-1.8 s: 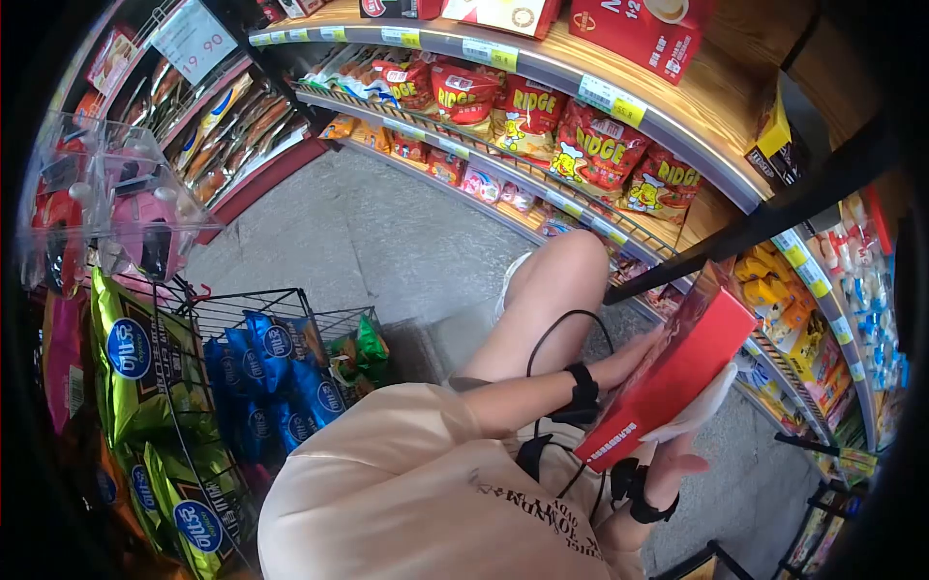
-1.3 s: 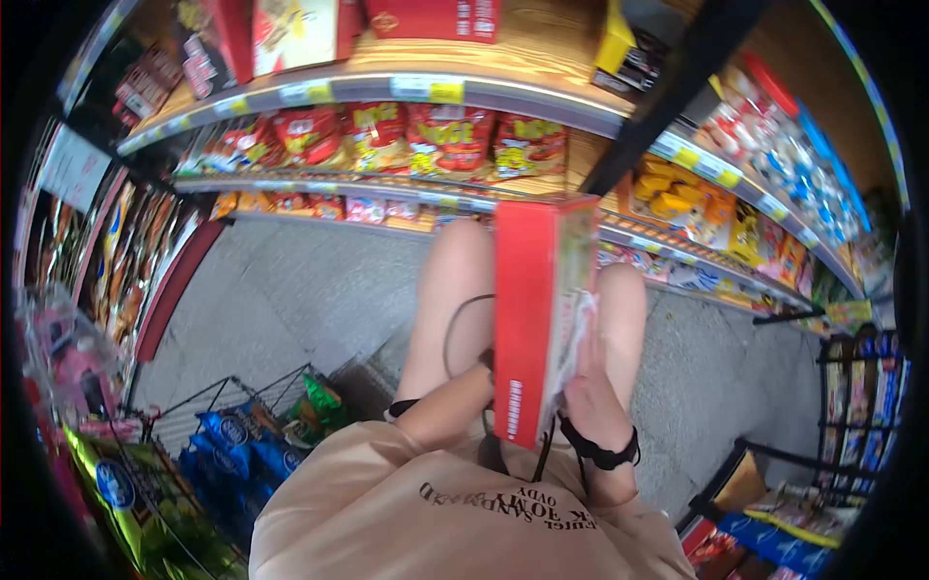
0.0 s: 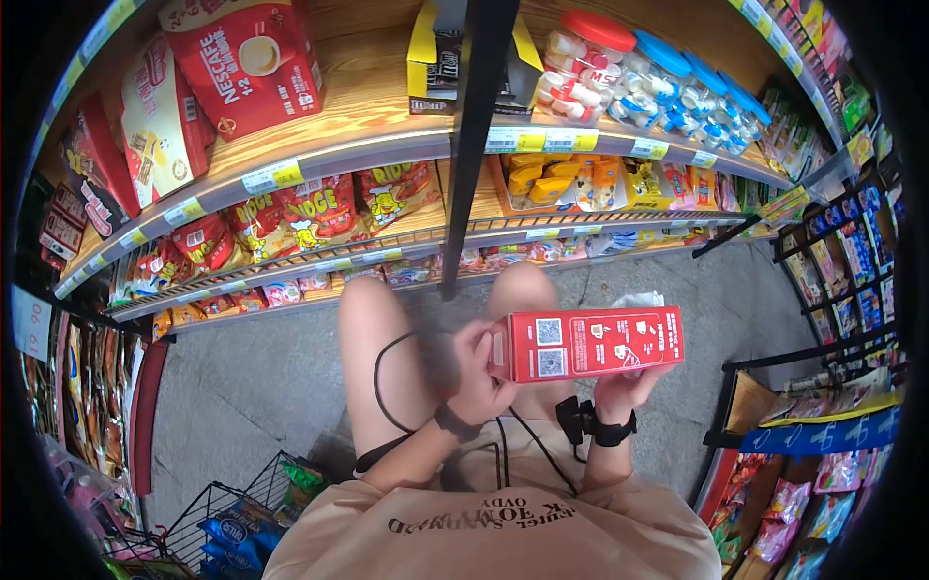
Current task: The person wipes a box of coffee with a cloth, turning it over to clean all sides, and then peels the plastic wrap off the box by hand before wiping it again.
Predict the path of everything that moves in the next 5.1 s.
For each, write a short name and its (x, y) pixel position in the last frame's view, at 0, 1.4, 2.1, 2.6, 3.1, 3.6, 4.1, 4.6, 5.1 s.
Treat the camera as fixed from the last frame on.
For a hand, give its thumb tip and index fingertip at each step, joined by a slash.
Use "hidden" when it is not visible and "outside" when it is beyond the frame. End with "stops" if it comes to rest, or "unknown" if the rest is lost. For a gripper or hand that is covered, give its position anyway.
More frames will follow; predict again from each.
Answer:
red Nescafe coffee box: (588, 345) (566, 340) (558, 336) (552, 336) (548, 329) (532, 301) (529, 302) (537, 299) (526, 303)
white wiping cloth: (639, 300) (624, 267) (619, 280) (611, 278) (629, 286) (596, 298) (576, 277) (473, 304) (577, 311)
left hand: (525, 370)/(493, 326) (498, 342)/(474, 316) (473, 323)/(457, 282) (482, 347)/(481, 297) (483, 344)/(473, 289) (493, 339)/(454, 276) (495, 347)/(457, 277) (472, 338)/(457, 284) (473, 320)/(450, 280)
right hand: (671, 385)/(648, 328) (648, 324)/(621, 302) (628, 319)/(600, 307) (624, 318)/(596, 308) (635, 312)/(608, 302) (615, 310)/(606, 313) (537, 313)/(553, 269) (464, 355)/(465, 303) (544, 358)/(564, 307)

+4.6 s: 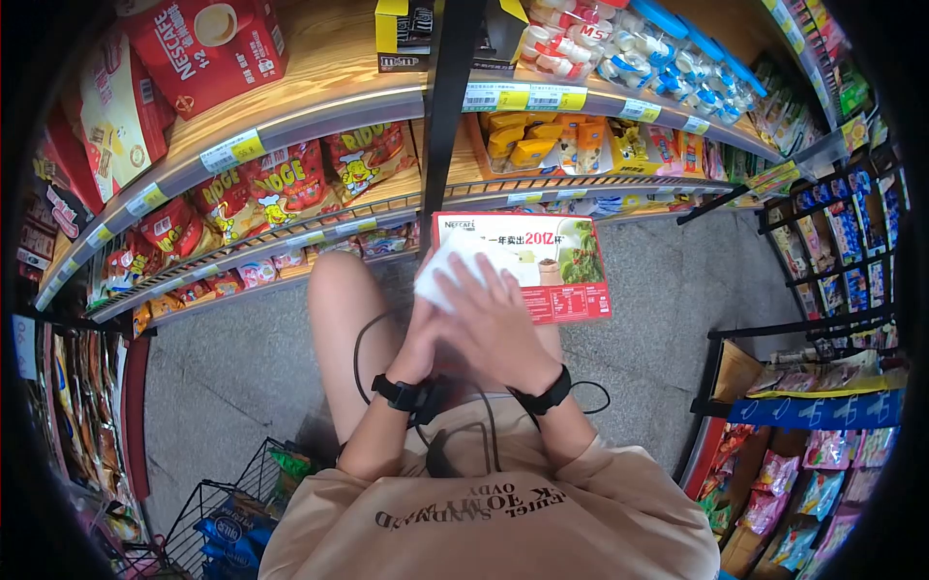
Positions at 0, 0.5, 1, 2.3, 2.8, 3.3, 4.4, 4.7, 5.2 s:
white wiping cloth: (453, 275) (566, 281) (523, 284) (485, 306) (484, 291) (518, 252) (524, 228) (590, 249) (511, 296)
left hand: (453, 313)/(435, 254) (454, 293)/(428, 250) (454, 299)/(425, 250) (471, 310)/(426, 249) (459, 309)/(426, 252) (468, 309)/(431, 249) (477, 325)/(433, 248) (477, 320)/(434, 244) (451, 288)/(431, 250)
right hand: (445, 331)/(444, 275) (531, 331)/(551, 276) (494, 346)/(504, 281) (724, 426)/(728, 402) (470, 357)/(464, 300) (494, 306)/(499, 255) (492, 281)/(506, 226) (555, 279)/(583, 240) (504, 332)/(499, 298)

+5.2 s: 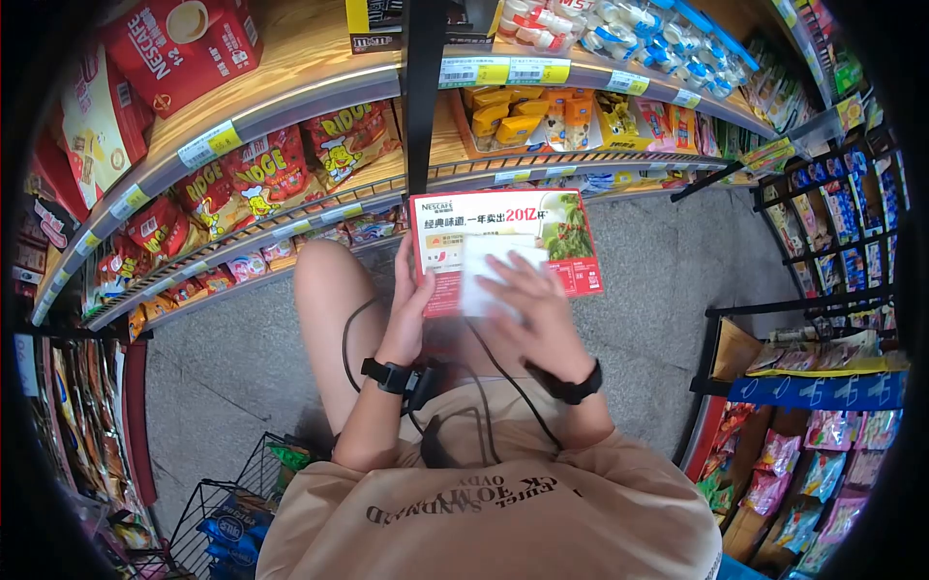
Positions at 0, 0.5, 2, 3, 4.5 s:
red Nescafe coffee box: (504, 249) (500, 255) (530, 283) (522, 284) (556, 321)
white wiping cloth: (498, 275) (584, 249) (604, 239) (633, 242) (555, 305)
left hand: (436, 269)/(415, 232) (449, 292)/(425, 241) (471, 321)/(457, 276) (472, 320)/(459, 277) (505, 352)/(507, 308)
right hand: (493, 313)/(486, 278) (586, 254)/(589, 235) (631, 243)/(597, 237) (634, 251)/(624, 232) (561, 339)/(558, 320)

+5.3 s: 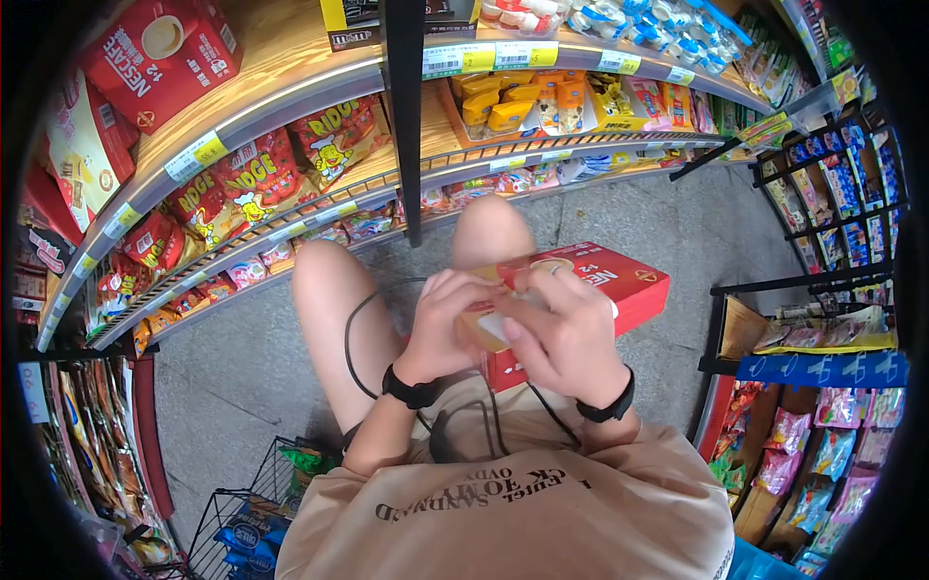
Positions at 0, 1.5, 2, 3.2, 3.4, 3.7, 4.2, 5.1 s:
red Nescafe coffee box: (566, 304) (549, 300) (583, 287) (541, 300) (541, 299) (554, 300) (608, 275) (557, 305)
white wiping cloth: (501, 322) (605, 256) (502, 303) (565, 272) (606, 257) (576, 259) (463, 292) (595, 264)
left hand: (501, 340)/(500, 295) (506, 329)/(503, 283) (509, 337)/(501, 289) (498, 327)/(486, 282) (497, 322)/(486, 280) (510, 325)/(500, 284) (506, 319)/(497, 285) (521, 334)/(512, 290)
right hand: (509, 323)/(505, 308) (615, 236)/(609, 251) (526, 296)/(528, 294) (575, 250)/(572, 255) (616, 232)/(609, 243) (593, 243)/(588, 258) (482, 296)/(485, 284) (612, 250)/(603, 261)

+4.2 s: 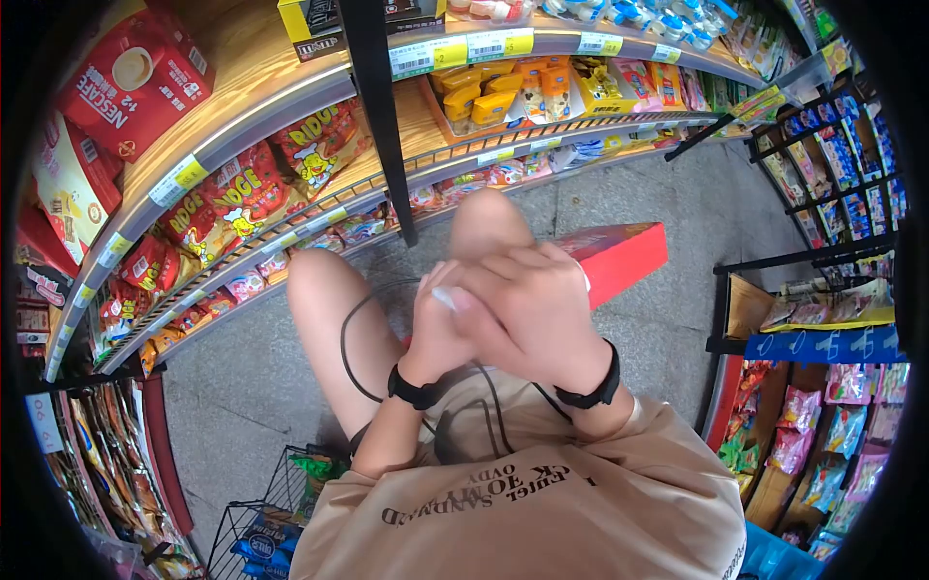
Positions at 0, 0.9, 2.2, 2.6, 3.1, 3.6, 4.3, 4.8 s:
red Nescafe coffee box: (602, 267) (550, 301) (538, 298) (550, 296) (608, 256) (599, 250) (550, 297) (558, 296)
white wiping cloth: (447, 297) (587, 256) (585, 249) (571, 251) (570, 266) (556, 263) (611, 248) (526, 287)
left hand: (500, 318)/(487, 284) (515, 333)/(501, 289) (502, 322)/(482, 277) (514, 323)/(495, 282) (496, 308)/(474, 280) (490, 306)/(467, 278) (508, 327)/(489, 289) (516, 332)/(496, 295)
right hand: (467, 301)/(470, 288) (604, 241)/(595, 252) (597, 229)/(597, 246) (587, 236)/(583, 251) (453, 289)/(472, 286) (429, 287)/(454, 282) (625, 229)/(619, 245) (540, 280)/(548, 280)

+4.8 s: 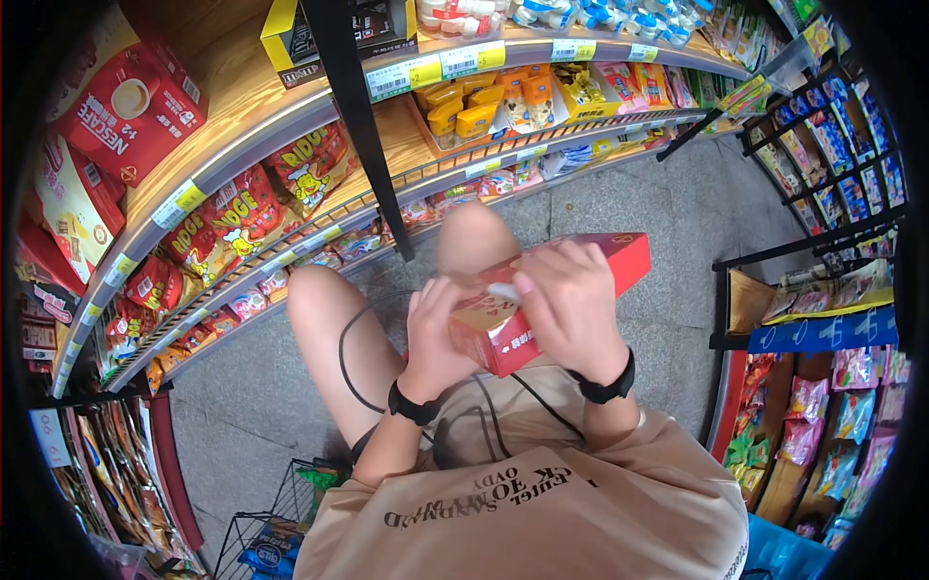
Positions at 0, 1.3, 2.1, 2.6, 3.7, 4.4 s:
red Nescafe coffee box: (540, 299) (527, 305) (510, 303) (524, 301) (516, 303) (541, 310)
white wiping cloth: (504, 291) (528, 273) (501, 268) (579, 238) (522, 263) (539, 291)
left hand: (502, 336)/(479, 301) (494, 333)/(472, 294) (484, 329)/(454, 289) (488, 327)/(463, 289) (478, 329)/(456, 291) (502, 346)/(489, 302)
right hand: (516, 283)/(526, 283) (543, 261)/(547, 269) (513, 263)/(523, 263) (591, 219)/(589, 236) (533, 253)/(541, 257) (551, 287)/(554, 286)

